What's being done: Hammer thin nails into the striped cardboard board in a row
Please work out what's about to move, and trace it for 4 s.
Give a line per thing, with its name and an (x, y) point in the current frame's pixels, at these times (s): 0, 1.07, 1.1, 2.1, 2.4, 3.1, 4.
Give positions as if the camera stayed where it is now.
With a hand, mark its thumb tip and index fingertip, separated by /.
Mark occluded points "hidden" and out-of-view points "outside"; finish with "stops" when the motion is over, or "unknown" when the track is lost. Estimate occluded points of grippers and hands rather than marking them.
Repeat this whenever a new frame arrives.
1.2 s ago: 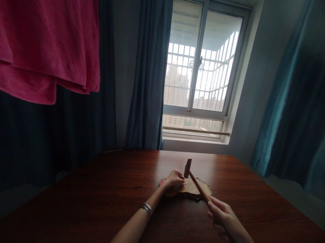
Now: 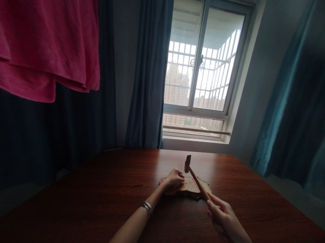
wooden-handled hammer: (199, 184) (229, 194) (229, 194) (230, 198) (235, 204) stops
left hand: (184, 181)/(184, 180) (173, 166)/(174, 169) (173, 166)/(174, 170) (174, 168)/(175, 171) (174, 168)/(175, 171) (173, 165)/(174, 168) (137, 186)/(137, 187)
right hand: (208, 200)/(204, 193) (238, 214)/(237, 207) (239, 215)/(237, 207) (240, 222)/(236, 213) (219, 199)/(216, 196) (192, 186)/(191, 184) (193, 189)/(191, 184)

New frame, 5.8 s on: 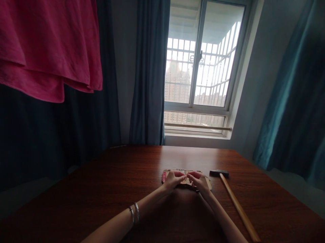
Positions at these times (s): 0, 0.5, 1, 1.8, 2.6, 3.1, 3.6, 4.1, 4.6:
wooden-handled hammer: (232, 195) (232, 195) (232, 195) (232, 195) (232, 195) (232, 195) (232, 195) (231, 190) (208, 178)
thin metal nail: (186, 176) (193, 167) (187, 171) (187, 173) stops
left hand: (186, 175)/(186, 177) (182, 156)/(185, 155) (183, 166)/(185, 164) (186, 171)/(186, 167) (189, 170)/(188, 171) (189, 171)/(187, 171) (186, 171)/(187, 170) stops
right hand: (189, 174)/(188, 175) (194, 166)/(193, 164) (188, 170)/(187, 169) (187, 171)/(187, 172) (188, 172)/(186, 174) (188, 173)/(186, 174) (217, 181)/(217, 177) (235, 203)/(237, 207) (218, 190)/(215, 195)

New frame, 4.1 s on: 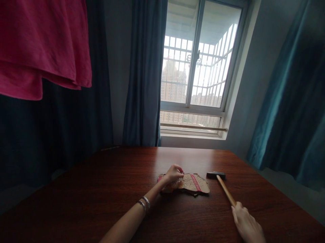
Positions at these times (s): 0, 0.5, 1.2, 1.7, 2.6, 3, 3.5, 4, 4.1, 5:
wooden-handled hammer: (229, 194) (207, 183) (200, 184) (198, 185) (199, 184) (199, 185) (200, 184) stops
right hand: (234, 208)/(234, 212) (217, 198)/(214, 202) (209, 196)/(206, 203) (207, 198)/(206, 208) (209, 196)/(205, 203) (208, 197)/(203, 201) (209, 196)/(206, 203) (208, 196)/(203, 197) (209, 196)/(204, 198) (210, 195)/(206, 203)

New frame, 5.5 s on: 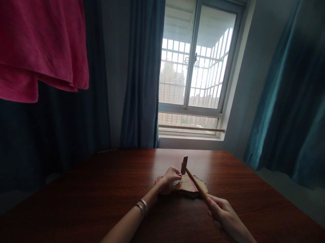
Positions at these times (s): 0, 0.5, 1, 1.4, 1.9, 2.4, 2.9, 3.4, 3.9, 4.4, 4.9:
wooden-handled hammer: (197, 186) (197, 184) (204, 183) (207, 191) (206, 189) (188, 196) (165, 211) (179, 203) (189, 194) stops
left hand: (181, 178)/(181, 176) (182, 178)/(182, 176) (181, 173)/(180, 172) (174, 176)/(176, 171) (175, 179)/(176, 173) (174, 192)/(177, 188) (165, 202)/(164, 204) (167, 193)/(166, 186) (178, 180)/(177, 178) stops
right hand: (207, 197)/(203, 203) (206, 196)/(200, 197) (214, 197)/(207, 194) (215, 208)/(210, 202) (213, 208)/(208, 201) (190, 228)/(191, 204) outside/(174, 216) (185, 239)/(185, 221) (198, 219)/(193, 210) (198, 214)/(190, 207) (197, 216)/(190, 210)

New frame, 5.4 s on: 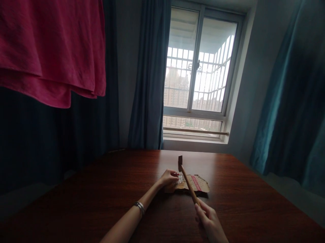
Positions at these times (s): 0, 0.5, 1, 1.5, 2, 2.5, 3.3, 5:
wooden-handled hammer: (189, 186) (185, 186) (185, 189) (190, 187) (197, 187) (220, 190) (220, 194) (223, 202)
left hand: (179, 180)/(179, 176) (177, 177)/(176, 180) (177, 178)/(176, 180) (176, 179)/(177, 179) (176, 179)/(177, 179) (175, 179)/(176, 180) (169, 176)/(174, 173) (173, 190)/(172, 188)
right hand: (195, 204)/(190, 201) (192, 204)/(186, 201) (191, 206)/(187, 201) (196, 206)/(190, 202) (204, 206)/(199, 201) (224, 205)/(227, 200) (227, 209)/(227, 204) (186, 192)/(189, 188)

